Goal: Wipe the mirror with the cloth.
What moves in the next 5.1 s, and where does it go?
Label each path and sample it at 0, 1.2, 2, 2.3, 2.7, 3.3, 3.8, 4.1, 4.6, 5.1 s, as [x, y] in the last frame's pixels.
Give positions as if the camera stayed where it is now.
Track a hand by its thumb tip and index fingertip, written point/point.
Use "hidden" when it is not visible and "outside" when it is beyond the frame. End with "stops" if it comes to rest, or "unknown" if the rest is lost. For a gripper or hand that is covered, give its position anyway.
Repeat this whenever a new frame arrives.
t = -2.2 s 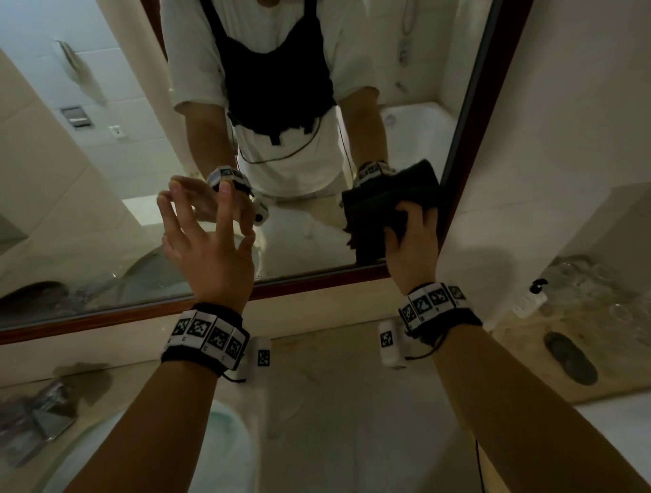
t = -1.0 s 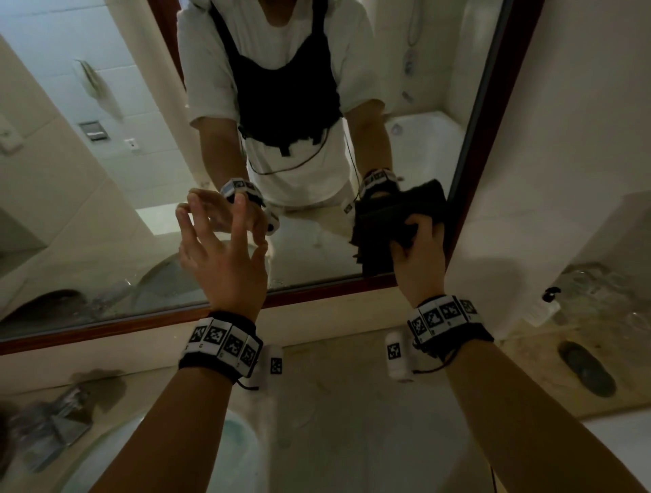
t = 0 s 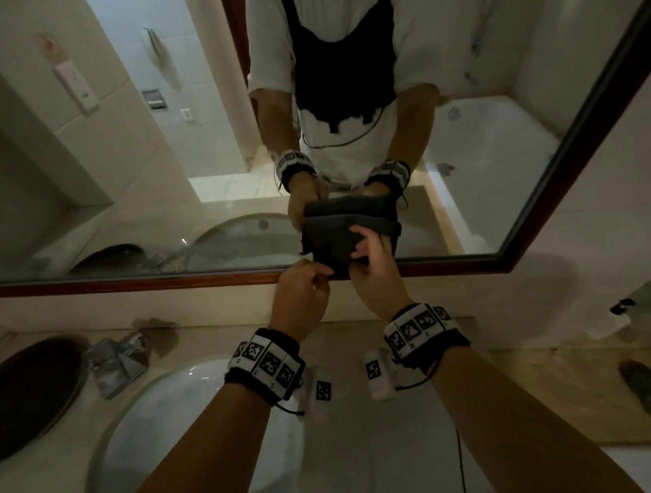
dark folded cloth: [349, 238] [294, 245] [318, 243] [363, 238] [307, 242] [329, 244] [294, 242] [259, 243] [176, 248] [213, 243]
left hand: [323, 275]/[332, 269] [317, 249]/[302, 237] [339, 248]/[332, 236] [386, 250]/[374, 235] [328, 244]/[309, 233] [351, 252]/[341, 238] [310, 258]/[303, 238] [271, 258]/[264, 239] [194, 254]/[176, 243] [232, 244]/[214, 235]
right hand: [356, 264]/[350, 229] [408, 242]/[432, 194] [407, 246]/[427, 196] [411, 238]/[430, 194] [414, 240]/[431, 197] [415, 241]/[430, 195] [348, 246]/[369, 199] [325, 243]/[344, 193] stops

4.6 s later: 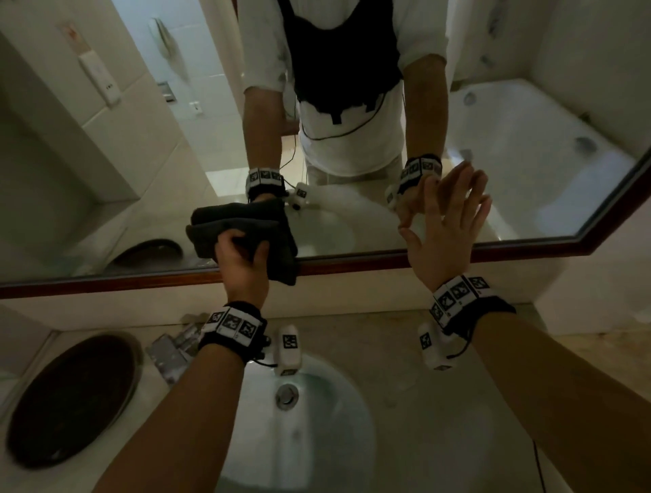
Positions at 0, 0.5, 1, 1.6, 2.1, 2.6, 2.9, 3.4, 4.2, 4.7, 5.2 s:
dark folded cloth: [245, 239] [285, 232] [342, 220] [322, 197] [348, 227] [246, 237] [253, 237] [361, 227] [244, 241] [259, 238] [211, 242]
left hand: [263, 245]/[246, 233] [305, 233]/[286, 224] [367, 232]/[351, 210] [347, 206]/[331, 183] [364, 236]/[356, 220] [260, 244]/[244, 230] [267, 243]/[251, 228] [375, 238]/[364, 222] [267, 249]/[251, 234] [271, 250]/[263, 231] [228, 257]/[213, 237]
right hand: [401, 225]/[434, 174] [400, 225]/[430, 179] [400, 224]/[432, 179] [400, 226]/[431, 180] [400, 224]/[430, 181] [400, 228]/[427, 182] [399, 229]/[426, 183] [405, 230]/[425, 183] [388, 224]/[428, 183] [298, 234]/[313, 190] [292, 232]/[313, 188]

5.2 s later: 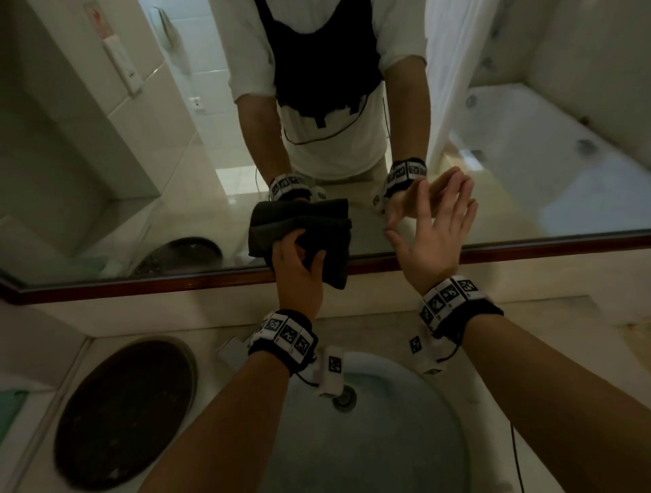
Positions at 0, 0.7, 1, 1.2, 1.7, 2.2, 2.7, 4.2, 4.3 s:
dark folded cloth: [301, 237] [236, 242] [234, 245] [234, 246] [236, 245] [358, 225] [264, 240] [299, 216] [304, 234]
left hand: [319, 252]/[303, 231] [260, 252]/[228, 233] [266, 261]/[230, 239] [258, 264]/[228, 240] [262, 264]/[227, 234] [376, 253]/[364, 220] [289, 258]/[261, 233] [333, 237]/[292, 209] [333, 252]/[295, 225]
right hand: [389, 226]/[428, 178] [410, 234]/[436, 188] [440, 219]/[484, 170] [436, 223]/[483, 172] [431, 222]/[480, 175] [434, 220]/[478, 177] [433, 221]/[479, 178] [433, 223]/[476, 177] [433, 224]/[473, 178]

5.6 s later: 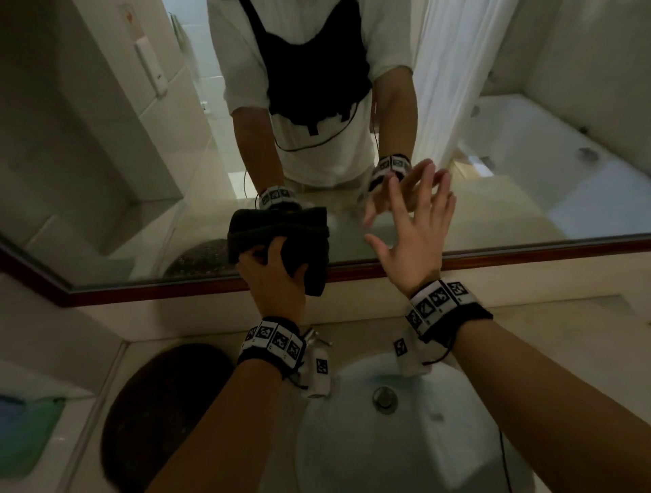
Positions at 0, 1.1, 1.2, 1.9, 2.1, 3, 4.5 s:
dark folded cloth: [281, 245] [288, 234] [280, 231] [201, 241] [212, 247] [184, 249] [108, 262]
left hand: [303, 266]/[281, 238] [309, 257]/[288, 225] [300, 254]/[278, 223] [235, 257]/[188, 232] [246, 264]/[203, 242] [216, 267]/[176, 241] [150, 272]/[98, 256]
right hand: [366, 234]/[396, 178] [364, 232]/[395, 187] [364, 233]/[395, 188] [366, 237]/[395, 192] [366, 237]/[394, 193] [297, 233]/[320, 182] [294, 234]/[315, 188]

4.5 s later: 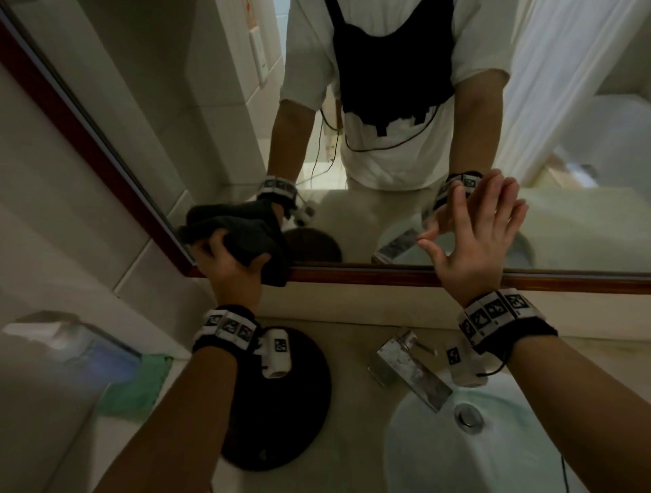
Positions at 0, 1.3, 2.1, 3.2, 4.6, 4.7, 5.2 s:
dark folded cloth: [235, 239] [180, 205] [277, 215] [292, 157] [239, 171] [214, 174] [172, 177]
left hand: [268, 253]/[227, 232] [217, 227]/[172, 193] [302, 239]/[275, 205] [333, 185]/[300, 134] [272, 198]/[256, 150] [248, 197]/[225, 150] [201, 197]/[167, 150]
right hand: [422, 231]/[465, 185] [420, 234]/[460, 187] [422, 234]/[463, 188] [467, 173]/[501, 110] [365, 163]/[385, 63] [359, 167]/[379, 67] [358, 166]/[381, 71]

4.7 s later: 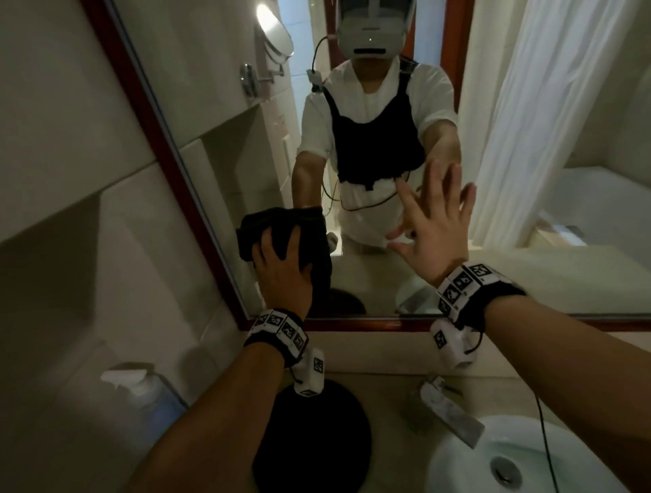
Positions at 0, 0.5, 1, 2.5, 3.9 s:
dark folded cloth: [285, 246] [253, 249] [241, 233] [309, 175] [215, 157]
left hand: [307, 261]/[294, 229] [271, 263]/[253, 230] [264, 254]/[245, 212] [337, 208]/[331, 150] [248, 187]/[221, 124]
right hand: [391, 238]/[403, 179] [390, 237]/[404, 181] [415, 196]/[432, 140] [412, 186]/[440, 110] [410, 185]/[440, 109]

